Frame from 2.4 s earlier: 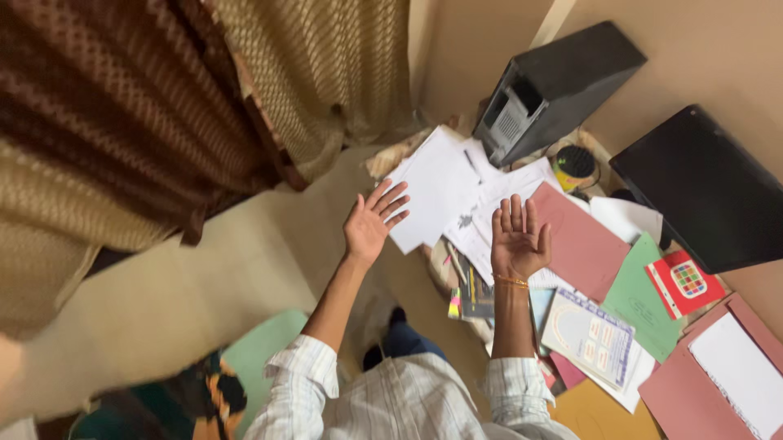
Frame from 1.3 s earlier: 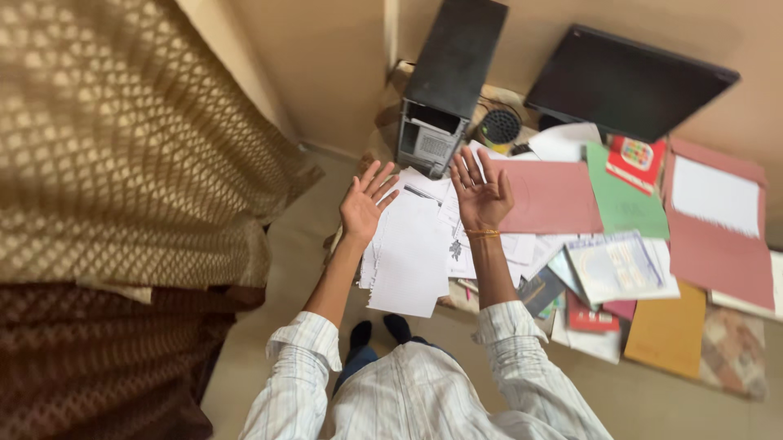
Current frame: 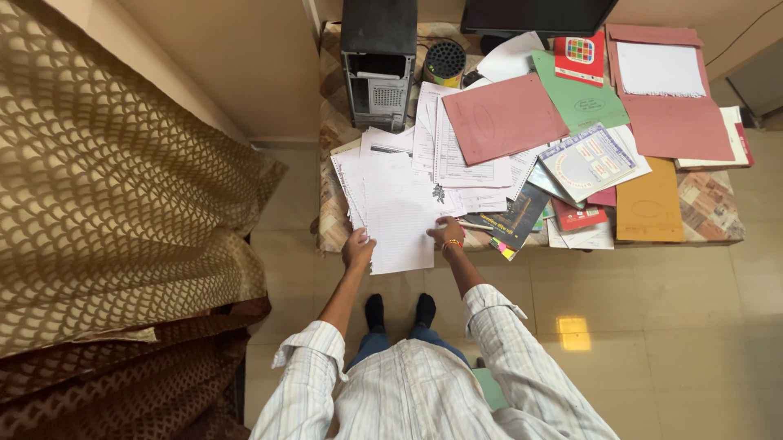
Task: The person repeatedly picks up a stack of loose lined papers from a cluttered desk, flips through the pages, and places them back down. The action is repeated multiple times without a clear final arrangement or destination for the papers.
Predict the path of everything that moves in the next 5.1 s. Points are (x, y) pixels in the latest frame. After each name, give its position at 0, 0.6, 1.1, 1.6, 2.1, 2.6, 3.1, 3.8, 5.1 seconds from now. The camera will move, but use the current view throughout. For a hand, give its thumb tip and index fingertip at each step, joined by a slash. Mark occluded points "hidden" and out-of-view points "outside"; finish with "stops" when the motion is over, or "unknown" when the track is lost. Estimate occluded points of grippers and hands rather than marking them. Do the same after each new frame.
white lined paper sheet: (398, 215) (399, 218) (421, 182) (592, 217) outside outside outside outside outside
left hand: (379, 236)/(366, 222) (383, 245)/(375, 226) (400, 231)/(388, 207) (589, 219)/(583, 171) (761, 177)/(778, 123) outside outside outside outside
right hand: (425, 230)/(436, 220) (422, 230)/(431, 231) (457, 210)/(457, 202) (622, 213)/(619, 191) outside outside outside outside outside

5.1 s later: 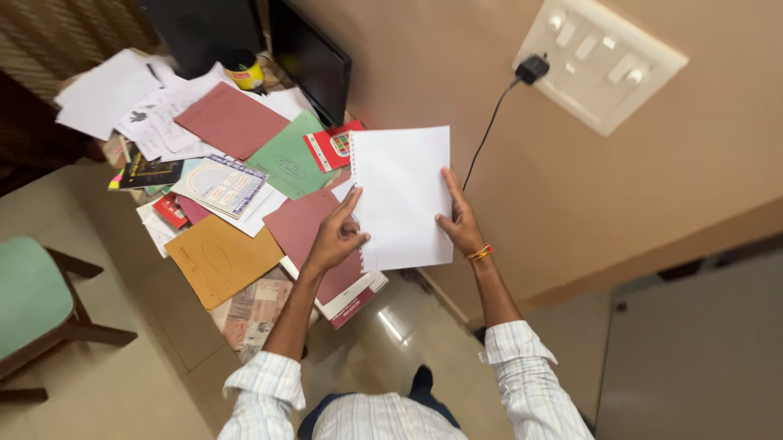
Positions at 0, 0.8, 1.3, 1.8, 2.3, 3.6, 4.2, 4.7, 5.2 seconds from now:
white lined paper sheet: (403, 198) (374, 177) (369, 186) (365, 207) (366, 212) (384, 172) stops
left hand: (367, 240)/(359, 188) (365, 190)/(347, 149) (361, 193)/(342, 159) (364, 210)/(343, 178) (363, 210)/(344, 183) (286, 199)/(284, 181) (67, 271)/(84, 235) outside outside
right hand: (439, 221)/(444, 171) (413, 160)/(402, 127) (408, 163)/(389, 137) (395, 179)/(378, 154) (393, 180)/(377, 157) (370, 139)/(351, 139) (259, 143)/(229, 141) (111, 84)/(84, 80) (0, 18)/outside

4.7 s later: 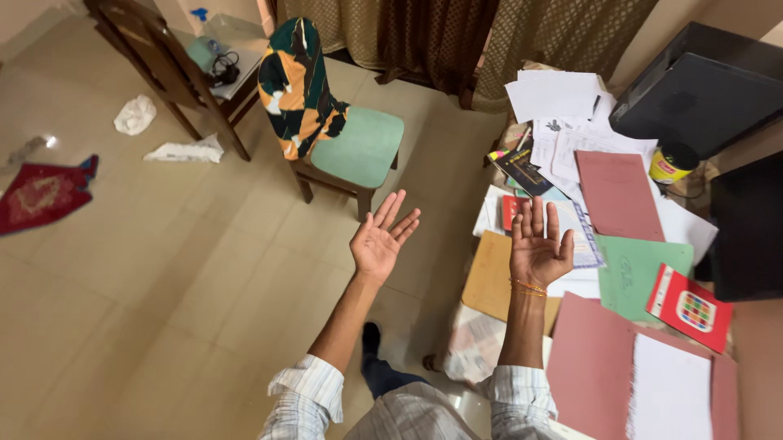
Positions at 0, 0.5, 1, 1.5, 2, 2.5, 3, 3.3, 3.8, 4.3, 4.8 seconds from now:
white lined paper sheet: (554, 97) (554, 97) (554, 97) (554, 97) (554, 97) (554, 97) (531, 99) (529, 99) (536, 96) (554, 95) (560, 72)
left hand: (368, 212)/(395, 193) (376, 66)/(399, 62) outside outside outside outside (534, 5)/(536, 11) (533, 5)/(536, 11) (540, 1)/(541, 7) outside outside
right hand: (573, 231)/(550, 205) (527, 109)/(511, 94) (534, 38)/(528, 30) outside outside/(601, 1) (572, 21)/(572, 30) (550, 31)/(554, 39) (547, 31)/(548, 37) (555, 27)/(555, 31) (571, 14)/(573, 16) outside

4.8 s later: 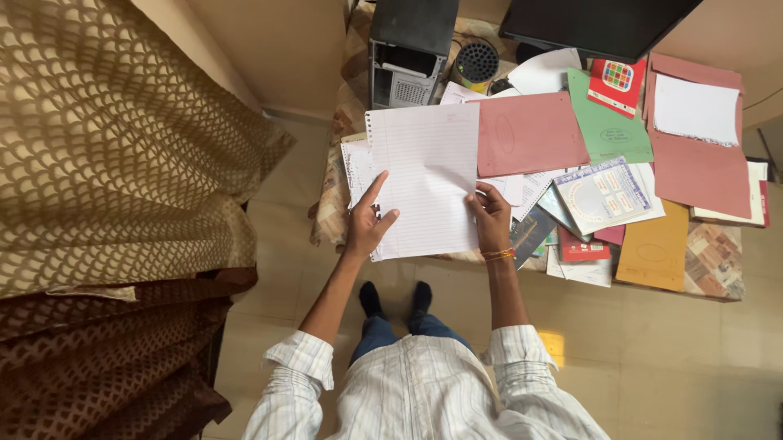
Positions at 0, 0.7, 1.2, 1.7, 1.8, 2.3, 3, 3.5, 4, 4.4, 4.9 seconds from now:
white lined paper sheet: (423, 182) (553, 174) (689, 193) outside outside outside outside outside outside (753, 102) (726, 109)
left hand: (398, 212)/(385, 172) (612, 234)/(611, 187) outside outside outside outside outside outside outside outside outside
right hand: (467, 196)/(469, 184) (678, 218)/(690, 192) outside outside outside outside outside outside outside outside outside

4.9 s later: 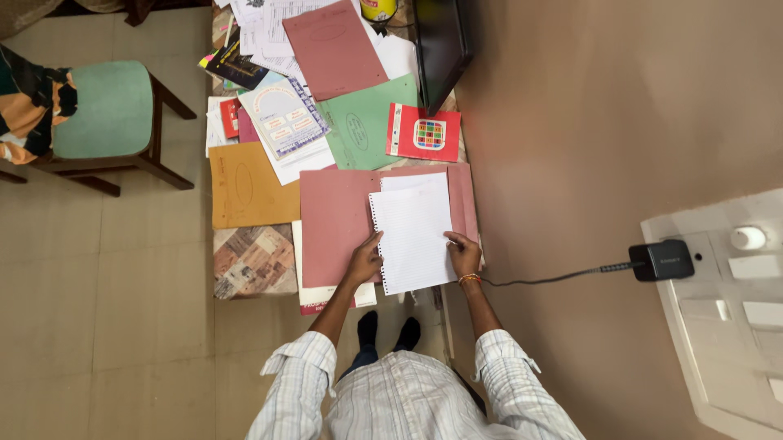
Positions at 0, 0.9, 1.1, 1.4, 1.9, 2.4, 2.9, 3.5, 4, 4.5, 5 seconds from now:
white lined paper sheet: (412, 241) (418, 232) (414, 231) (438, 209) stops
left hand: (382, 259)/(384, 227) (383, 246)/(387, 220) (377, 247)/(380, 220) (379, 238)/(362, 215) (282, 290)/(304, 253) (118, 367)/(156, 312) outside outside outside outside outside
right hand: (448, 244)/(447, 233) (451, 234)/(449, 226) (449, 235)/(446, 223) (439, 232)/(439, 222) (447, 251)/(422, 238) (363, 288)/(329, 270) (207, 301)/(169, 284) (55, 113)/(27, 93) outside outside outside

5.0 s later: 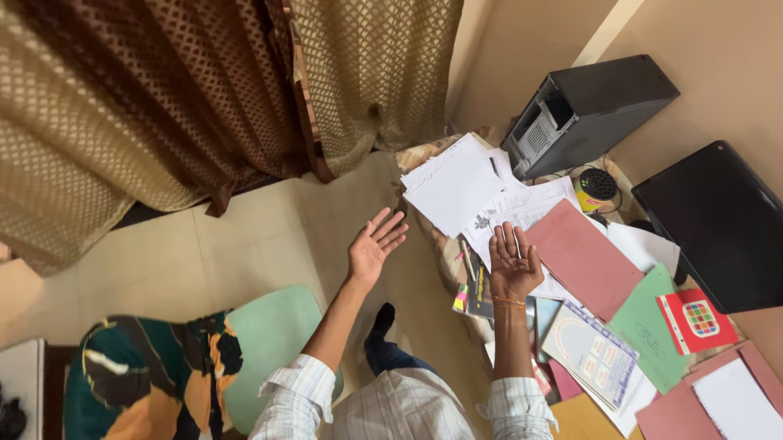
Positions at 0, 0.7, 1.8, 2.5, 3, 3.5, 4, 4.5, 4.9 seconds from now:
white lined paper sheet: (454, 187) (454, 187) (453, 204) (445, 221) (468, 220) (464, 250) (473, 314) (503, 432) outside
left hand: (367, 224)/(387, 210) (407, 127)/(416, 130) (424, 147)/(429, 150) (431, 140)/(441, 146) (460, 187)/(464, 181) (460, 232)/(464, 226) (460, 332)/(466, 317) outside outside
right hand: (535, 246)/(517, 230) (508, 173)/(503, 166) (455, 169)/(462, 174) (469, 179)/(476, 179) (503, 218)/(509, 208) (514, 260)/(522, 244) (526, 364)/(529, 350) outside outside

